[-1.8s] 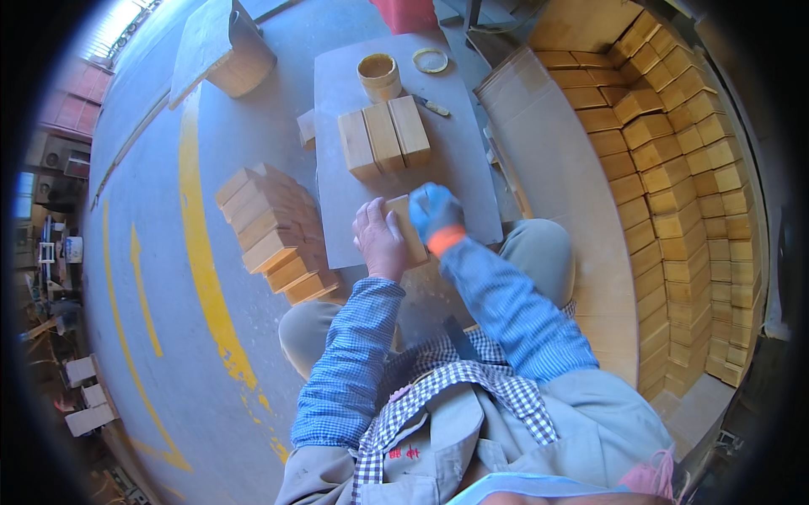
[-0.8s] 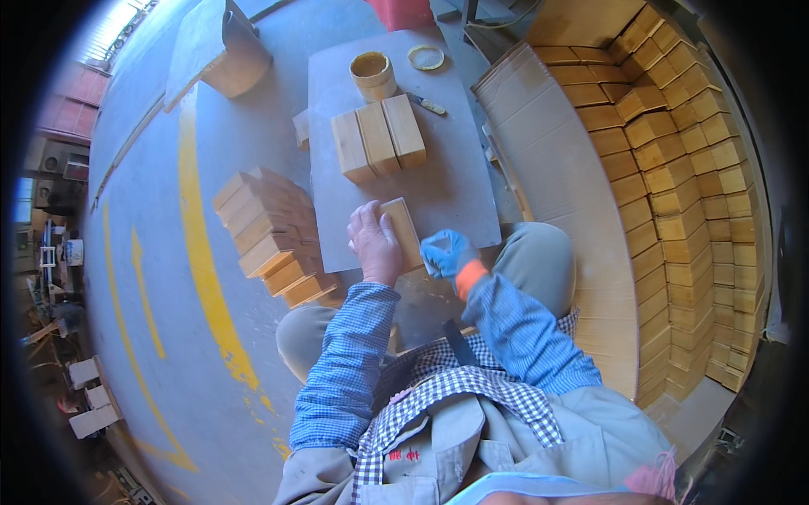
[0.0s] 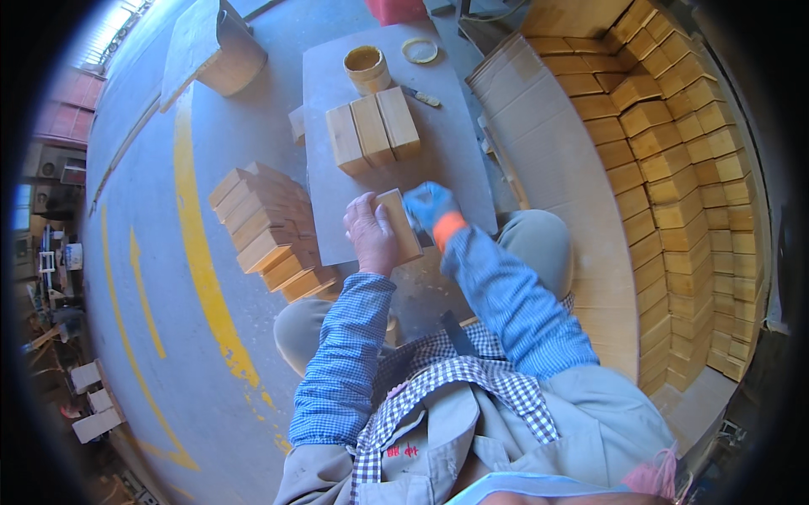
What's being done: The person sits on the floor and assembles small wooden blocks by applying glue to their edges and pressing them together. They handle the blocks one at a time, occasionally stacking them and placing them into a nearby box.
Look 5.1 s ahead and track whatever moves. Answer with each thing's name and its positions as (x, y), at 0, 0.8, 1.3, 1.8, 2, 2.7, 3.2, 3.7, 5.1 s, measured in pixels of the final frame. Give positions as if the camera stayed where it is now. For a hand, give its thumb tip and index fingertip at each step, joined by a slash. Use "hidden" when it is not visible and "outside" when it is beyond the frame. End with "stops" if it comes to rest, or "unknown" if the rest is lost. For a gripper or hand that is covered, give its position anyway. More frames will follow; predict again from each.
wooden block: (397, 226) (383, 217) (381, 218) (382, 218) (383, 218) (382, 217) (317, 303) (293, 289) (293, 289)
wooden block: (345, 139) (345, 139) (345, 139) (345, 139) (345, 139) (345, 139) (345, 139) (345, 139) (392, 222)
folded gray sandpaper: (413, 206) (428, 222) (409, 192) (423, 218) (417, 203) (429, 249) (446, 233) (444, 240) (436, 233)
left hand: (379, 208)/(373, 195) (380, 209)/(368, 196) (381, 204)/(374, 201) (381, 204)/(374, 202) (381, 206)/(374, 202) (392, 204)/(374, 195) (311, 299)/(305, 293) (296, 294)/(309, 285) (386, 224)/(371, 211)
right hand: (401, 196)/(406, 199) (413, 217)/(417, 215) (404, 189)/(409, 188) (409, 213)/(415, 214) (406, 201)/(408, 205) (414, 243)/(420, 249) (433, 230)/(436, 229) (433, 235)/(434, 234) (424, 229)/(425, 224)

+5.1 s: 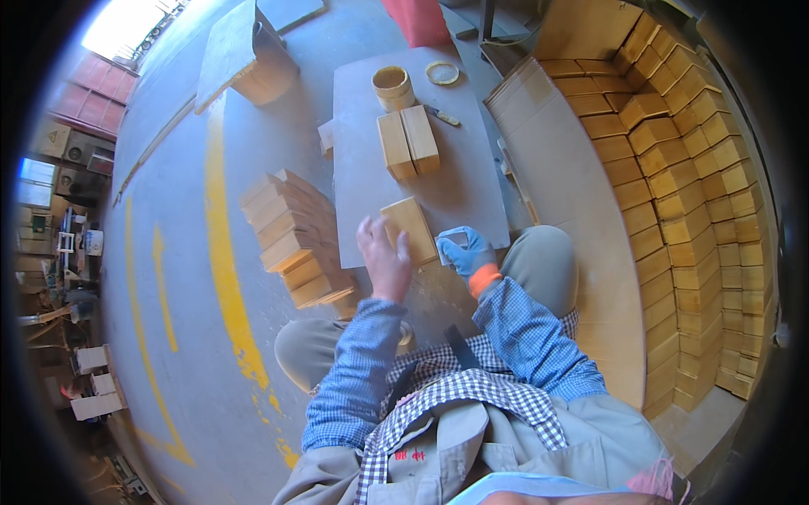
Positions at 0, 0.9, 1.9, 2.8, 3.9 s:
folded gray sandpaper: (451, 245) (448, 251) (443, 235) (450, 285) (432, 211)
left hand: (404, 233)/(391, 220) (406, 210)/(401, 204) (405, 210)/(403, 206) (398, 207)/(395, 203) (407, 213)/(403, 210)
right hand: (440, 240)/(441, 236) (436, 241)/(440, 242) (425, 232)/(433, 242) (438, 286)/(441, 287) (427, 207)/(432, 205)

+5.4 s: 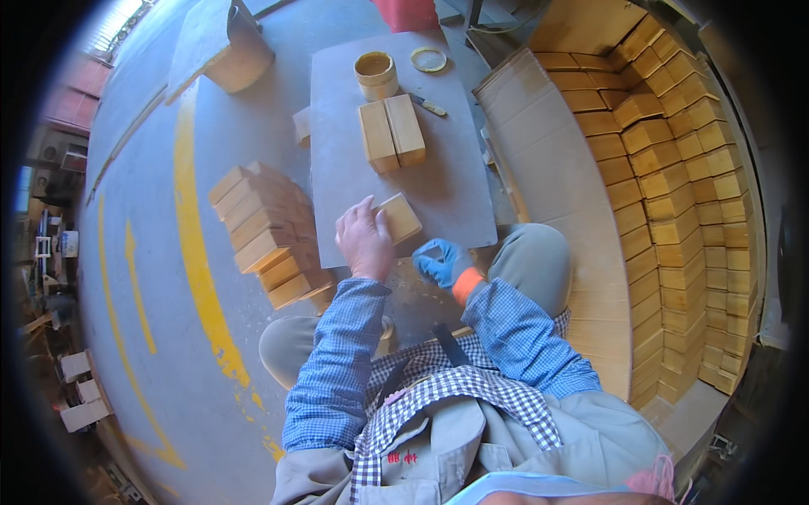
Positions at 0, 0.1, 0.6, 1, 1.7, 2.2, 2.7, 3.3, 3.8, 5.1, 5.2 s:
folded gray sandpaper: (429, 258) (422, 233) (430, 246) (388, 183) (434, 248) (432, 248) (435, 276) (432, 230) (422, 217) (431, 230) (429, 226)
left hand: (381, 216)/(371, 204) (375, 237)/(356, 221) (382, 214)/(366, 196) (383, 214)/(370, 198) (382, 215)/(372, 200) unknown
right hand: (416, 254)/(417, 251) (408, 231)/(409, 226) (416, 245)/(417, 243) (383, 182)/(390, 179) (417, 241)/(422, 241) (416, 247)/(422, 247) (420, 280)/(423, 278) (420, 229)/(422, 228) (414, 213)/(419, 212) (418, 222)/(423, 224) (415, 221)/(421, 223)

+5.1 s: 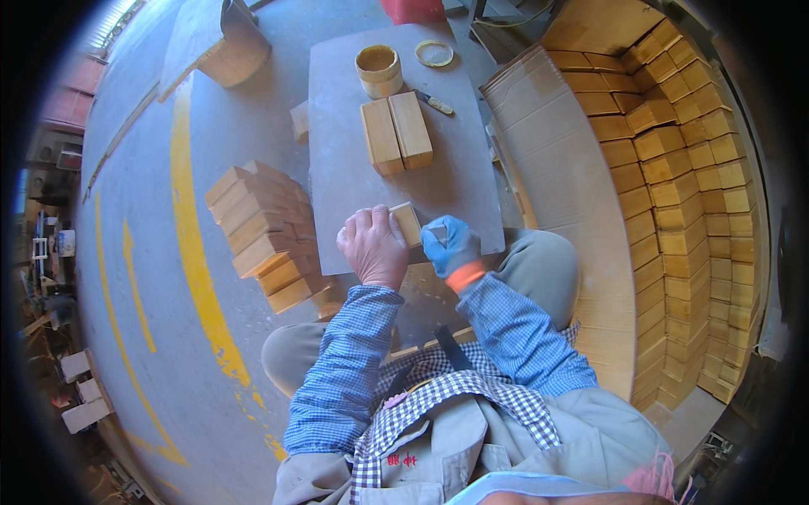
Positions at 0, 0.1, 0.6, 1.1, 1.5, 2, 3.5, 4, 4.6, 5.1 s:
wooden block: (391, 230) (391, 227) (389, 228) (334, 334) (281, 287) (263, 276) stops
wooden block: (382, 136) (382, 136) (382, 136) (382, 136) (382, 136) (382, 136) (373, 224) (374, 225) (412, 235) (406, 236)
folded gray sandpaper: (436, 235) (434, 229) (433, 265) (449, 238) (452, 241) (441, 248) (449, 243) (449, 245) (450, 244) (435, 240)
left hand: (392, 215)/(384, 211) (392, 216)/(384, 212) (418, 231)/(378, 192) (326, 321)/(345, 322) (260, 293)/(276, 276) (338, 215)/(317, 210) (392, 236)/(360, 232) (396, 237)/(362, 232) (402, 228)/(385, 202) (397, 213)/(390, 202)
right hand: (423, 226)/(428, 227) (419, 225)/(425, 227) (420, 261)/(426, 267) (436, 233)/(439, 232) (442, 238)/(444, 236) (433, 241)/(434, 238) (439, 238)/(440, 233) (439, 241)/(439, 235) (438, 241)/(438, 237) (426, 239)/(434, 234)

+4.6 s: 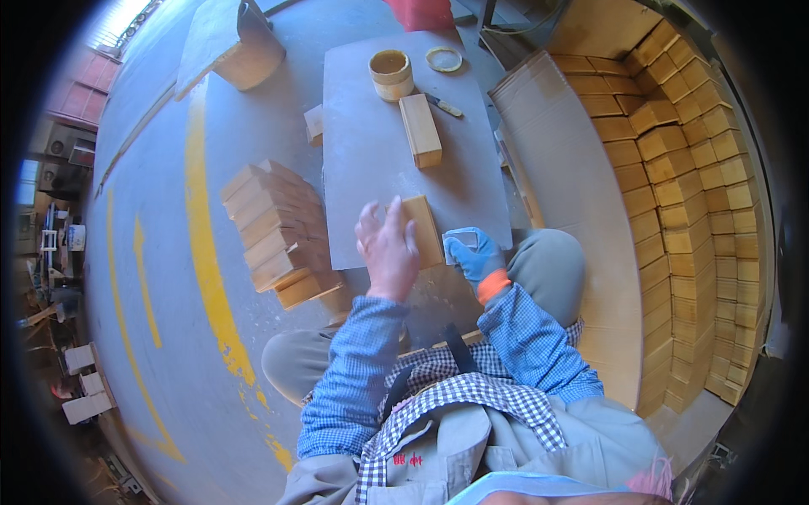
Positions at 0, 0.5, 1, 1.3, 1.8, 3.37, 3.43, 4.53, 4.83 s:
folded gray sandpaper: (459, 244) (444, 239) (446, 237) (448, 237) (453, 247) (452, 233) (452, 233) (440, 211) (452, 238)
left hand: (411, 225)/(396, 200) (407, 211)/(400, 201) (406, 209)/(404, 201) (403, 208)/(402, 200) (402, 207)/(400, 200) (408, 220)/(394, 204) stops
right hand: (447, 240)/(447, 237) (435, 238)/(443, 233) (438, 234)/(441, 231) (437, 234)/(439, 232) (438, 240)/(443, 253) (441, 227)/(442, 228) (441, 228)/(444, 227) (428, 210)/(433, 214) (435, 229)/(440, 230)

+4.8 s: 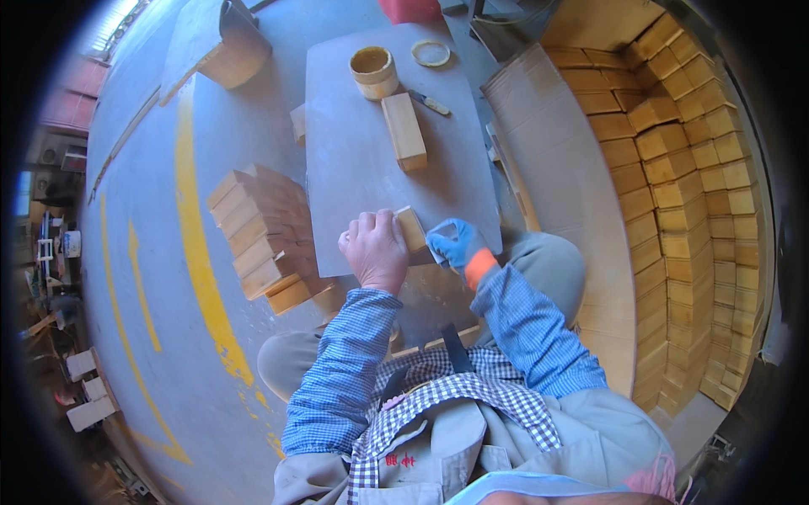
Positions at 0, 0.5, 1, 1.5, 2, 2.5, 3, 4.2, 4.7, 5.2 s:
folded gray sandpaper: (441, 240) (430, 217) (431, 252) (432, 245) (433, 247) (437, 248) (444, 252) (412, 201) (440, 237) (435, 233)
left hand: (395, 220)/(390, 218) (396, 220)/(390, 219) (379, 235)/(363, 215) (375, 220)/(359, 203) (380, 221)/(364, 206) (382, 221)/(369, 206) (384, 220)/(375, 204) (381, 216)/(375, 202) (373, 251)/(344, 238) (391, 228)/(381, 219)
right hand: (423, 232)/(429, 231) (417, 217)/(421, 218) (419, 253)/(420, 251) (420, 247)/(423, 244) (421, 246)/(426, 241) (421, 241)/(427, 239) (423, 246)/(429, 246) (404, 208)/(410, 208) (427, 233)/(428, 232) (423, 229)/(429, 228)

